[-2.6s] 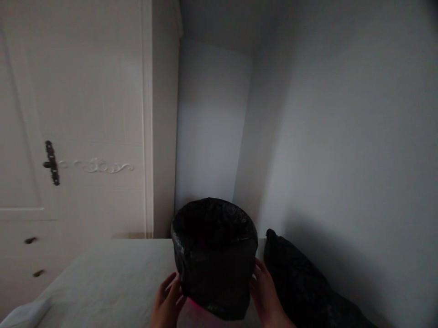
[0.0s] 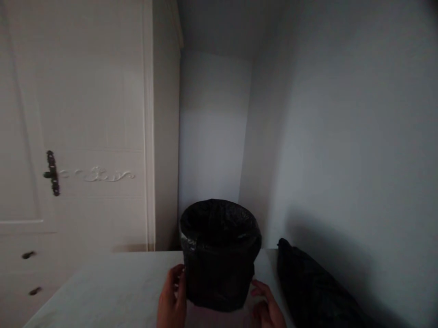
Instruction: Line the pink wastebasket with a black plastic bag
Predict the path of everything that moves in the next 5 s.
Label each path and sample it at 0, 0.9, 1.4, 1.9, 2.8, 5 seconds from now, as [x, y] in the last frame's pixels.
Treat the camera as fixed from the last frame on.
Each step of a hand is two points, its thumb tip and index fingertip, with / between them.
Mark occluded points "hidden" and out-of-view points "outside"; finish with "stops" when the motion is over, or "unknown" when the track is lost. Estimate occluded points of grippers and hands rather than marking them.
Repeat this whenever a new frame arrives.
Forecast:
pink mesh wastebasket: [218, 270] [225, 293] stops
empty black plastic bag: [220, 253] [220, 254] [220, 254] [219, 254] [220, 228] outside
black plastic bag with trash: [316, 293] [316, 293] [316, 293] [316, 293] [316, 293] [347, 326]
left hand: [185, 272]/[186, 268] [176, 253]/[179, 249] [187, 211]/[186, 215] unknown
right hand: [257, 293]/[252, 281] [260, 286]/[255, 274] [258, 212]/[259, 222] [250, 216]/[258, 224] [251, 178]/[250, 179] [322, 292]/[305, 277]

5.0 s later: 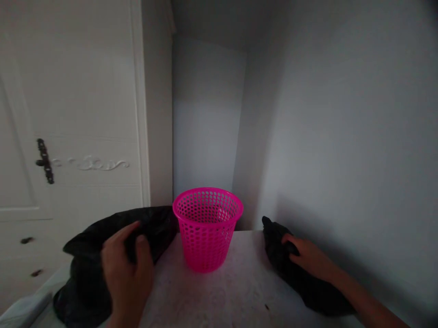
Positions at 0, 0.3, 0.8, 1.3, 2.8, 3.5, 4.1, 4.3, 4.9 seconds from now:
empty black plastic bag: [109, 257] [88, 257] stops
black plastic bag with trash: [305, 272] [305, 240] [280, 171] [218, 176] [197, 193] [190, 205] [190, 209] [188, 201] [187, 194]
left hand: [158, 232]/[157, 219] [201, 227]/[201, 221] [199, 232]/[201, 225] [202, 160]/[203, 163] [187, 169]/[180, 171] [178, 194]/[175, 197] [180, 191]/[179, 193] [155, 185]/[158, 188] [147, 184]/[144, 185]
right hand: [293, 255]/[281, 246] [295, 208]/[291, 206] [280, 139]/[282, 133] [213, 156]/[212, 154] [205, 173]/[200, 172] [205, 192]/[202, 189] [207, 193]/[203, 194] [221, 178]/[217, 182] [227, 171]/[224, 175]

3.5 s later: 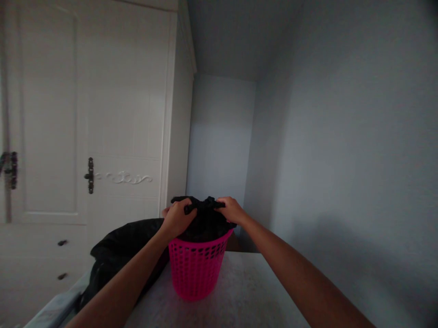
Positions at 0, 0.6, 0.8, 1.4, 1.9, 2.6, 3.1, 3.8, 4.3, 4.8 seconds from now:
black plastic bag with trash: [204, 220] [203, 225] [203, 217] [203, 210] [194, 229] [219, 257] [219, 262] [218, 254] [219, 254] [222, 260]
left hand: [194, 210]/[191, 212] [196, 207]/[194, 209] [176, 200]/[177, 203] [170, 200]/[167, 200] [144, 211]/[154, 221] [188, 235]/[183, 225] [184, 252]/[186, 235] [188, 213]/[187, 216] unknown
right hand: [217, 209]/[214, 206] [219, 210]/[215, 211] [232, 196]/[228, 199] [238, 190]/[235, 194] [250, 209]/[248, 215] [239, 226]/[237, 218] [255, 264]/[244, 238] [250, 222]/[247, 219] [238, 228]/[242, 234] [257, 254]/[259, 253]

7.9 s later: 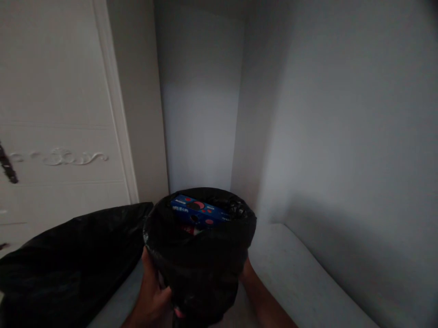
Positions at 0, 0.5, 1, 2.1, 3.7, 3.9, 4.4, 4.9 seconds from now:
pink mesh wastebasket: [200, 272] [199, 253] stops
black plastic bag with trash: [200, 253] [198, 237] [197, 237] [197, 235] [200, 241] stops
left hand: [175, 276]/[153, 240] [171, 257]/[154, 231] [169, 254]/[162, 234] unknown

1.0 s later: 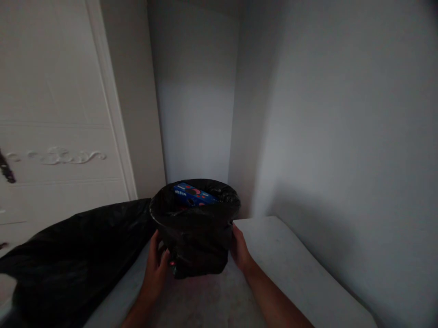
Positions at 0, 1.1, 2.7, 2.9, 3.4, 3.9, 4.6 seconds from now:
right hand: [231, 224]/[222, 220] [239, 210]/[227, 210] unknown

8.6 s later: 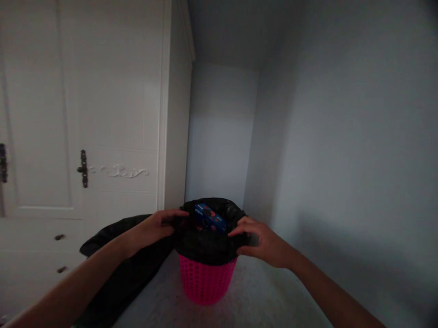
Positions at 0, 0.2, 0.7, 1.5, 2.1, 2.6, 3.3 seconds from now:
black plastic bag with trash: [209, 235] [209, 233] [211, 219] [218, 217] [215, 200] [214, 209] [215, 187]
left hand: [179, 233]/[190, 214] [172, 235]/[187, 216] [186, 197]/[182, 195] [208, 170]/[205, 172] [183, 153]/[174, 145] unknown
right hand: [235, 249]/[230, 239] [235, 226]/[238, 232] [248, 188]/[248, 194] [242, 192]/[244, 185] [247, 153]/[251, 142] [253, 155]/[254, 160] [252, 120]/[248, 123]

